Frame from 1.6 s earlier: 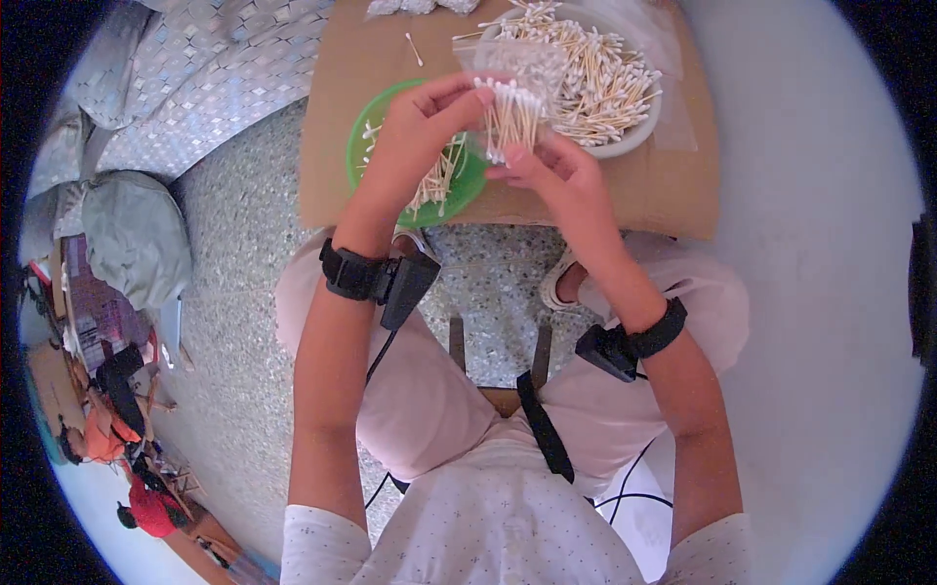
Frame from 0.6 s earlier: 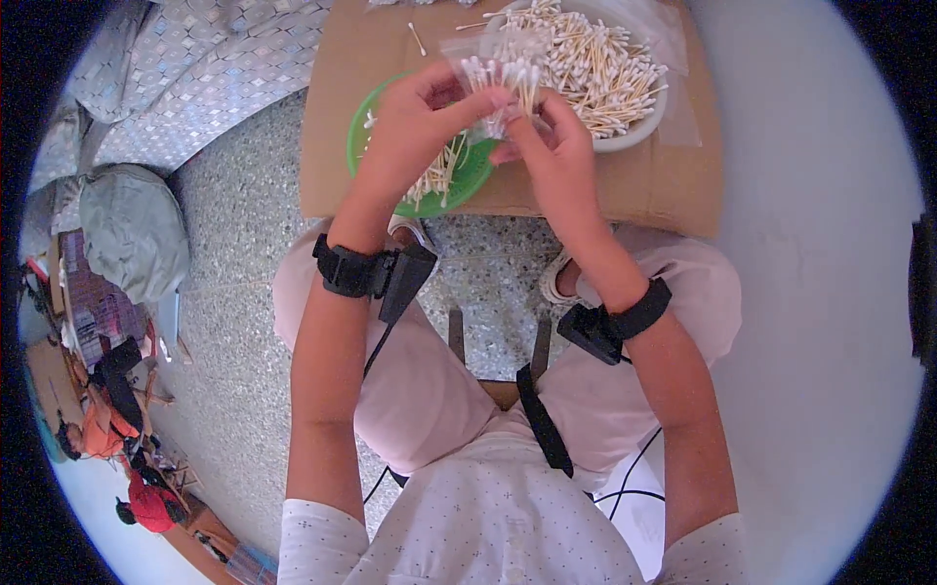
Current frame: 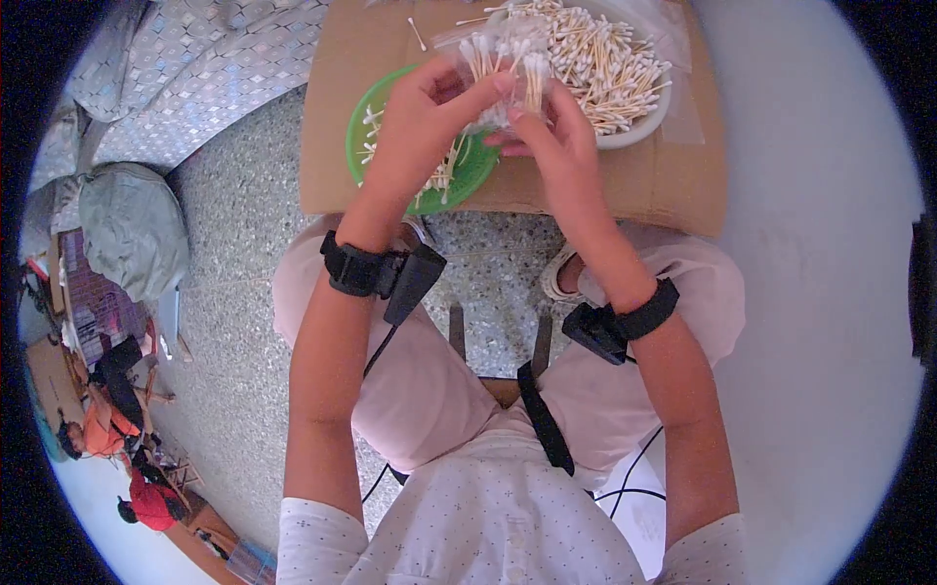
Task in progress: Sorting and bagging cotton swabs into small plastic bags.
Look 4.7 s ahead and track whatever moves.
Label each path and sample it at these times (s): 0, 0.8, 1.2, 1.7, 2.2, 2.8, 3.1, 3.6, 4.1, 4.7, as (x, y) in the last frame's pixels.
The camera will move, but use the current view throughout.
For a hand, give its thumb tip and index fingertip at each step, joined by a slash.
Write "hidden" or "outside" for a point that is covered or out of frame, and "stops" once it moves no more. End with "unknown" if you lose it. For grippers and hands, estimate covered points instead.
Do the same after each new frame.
small clear plastic bag of cotton swabs: (505, 76) (525, 89) (522, 90) (513, 87) (494, 90) (510, 104) (546, 92) (547, 96) (542, 100) (540, 108)
left hand: (506, 86)/(499, 76) (526, 102)/(517, 72) (531, 102)/(527, 91) (529, 92)/(526, 81) (501, 73)/(513, 57) (499, 91)/(508, 69) (496, 77)/(505, 60) (519, 102)/(518, 87) (524, 114)/(527, 79) (528, 124)/(534, 96)
right hand: (513, 107)/(507, 84) (536, 106)/(525, 82) (524, 112)/(521, 115) (528, 107)/(534, 105) (512, 116)/(512, 115) (514, 119)/(512, 123) (542, 101)/(532, 86) (529, 110)/(530, 96) (528, 121)/(532, 81) (531, 132)/(529, 107)

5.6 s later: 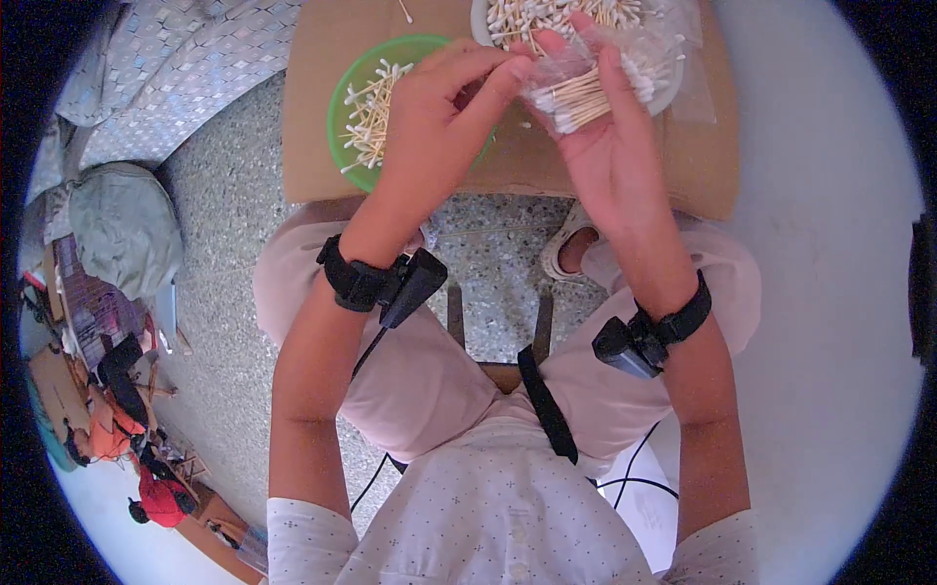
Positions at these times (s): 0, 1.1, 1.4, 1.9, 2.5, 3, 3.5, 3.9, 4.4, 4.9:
small clear plastic bag of cotton swabs: (589, 91) (567, 54) (575, 58) (580, 59) (572, 59) (578, 64) (569, 63) (575, 66) (571, 61) (565, 63)
left hand: (524, 78)/(518, 71) (529, 77)/(513, 54) (536, 90)/(517, 73) (551, 88)/(532, 74) (540, 82)/(526, 76) (541, 80)/(525, 78) (556, 95)/(532, 79) (568, 109)/(536, 72) (543, 97)/(525, 89) (541, 93)/(520, 84)
right hand: (623, 52)/(572, 26) (569, 64)/(542, 56) (571, 62)/(548, 58) (607, 52)/(587, 42) (602, 57)/(590, 49) (606, 52)/(590, 47) (582, 66)/(574, 47) (593, 63)/(589, 48) (606, 58)/(590, 53) (588, 56)/(581, 41)

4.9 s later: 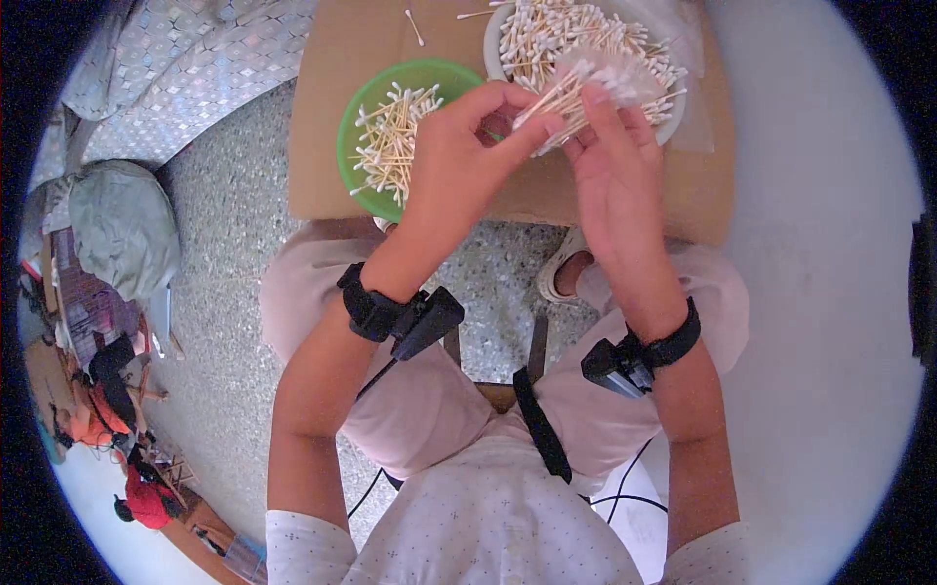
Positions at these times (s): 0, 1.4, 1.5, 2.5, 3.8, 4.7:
small clear plastic bag of cotton swabs: (577, 97) (511, 87) (508, 89) (520, 132) (488, 144) (488, 144)
left hand: (551, 126)/(530, 115) (459, 69)/(458, 63) (455, 65)/(453, 60) (516, 155)/(504, 125) (465, 64)/(460, 31) (547, 115)/(541, 96)
right hand: (601, 90)/(594, 73) (573, 120)/(578, 117) (570, 120)/(575, 119) (551, 134)/(552, 143) (617, 85)/(621, 77) (573, 88)/(581, 83)

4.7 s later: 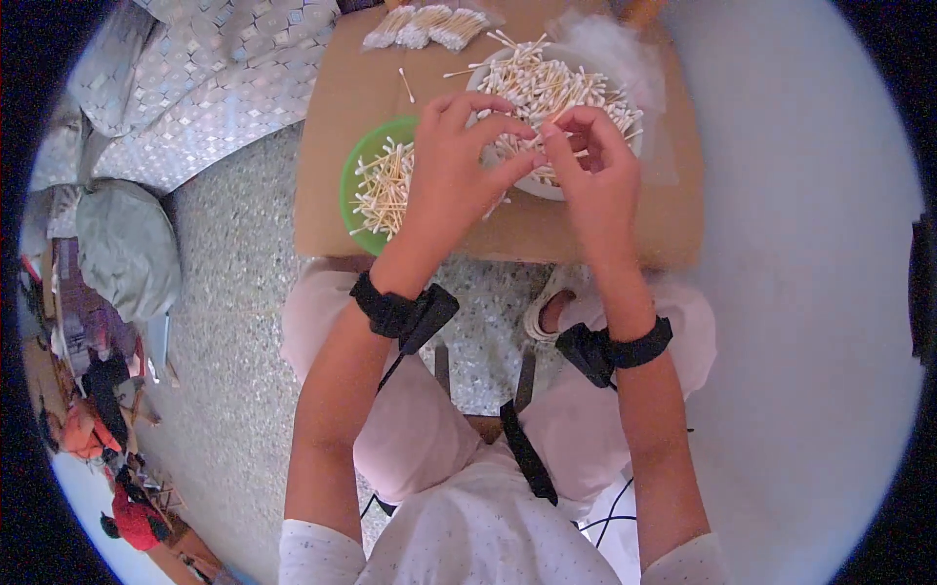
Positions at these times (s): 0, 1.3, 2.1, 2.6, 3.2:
single wooden cotton swab: (550, 126) (531, 123) (530, 120) (516, 154) (513, 168)
left hand: (525, 157)/(519, 140) (505, 133)/(508, 119) (508, 146)/(502, 106) (495, 221)/(504, 105) (506, 206)/(502, 91)
right hand: (547, 131)/(554, 126) (546, 131)/(544, 119) (552, 124)/(556, 105) (502, 162)/(505, 146) (508, 170)/(514, 165)

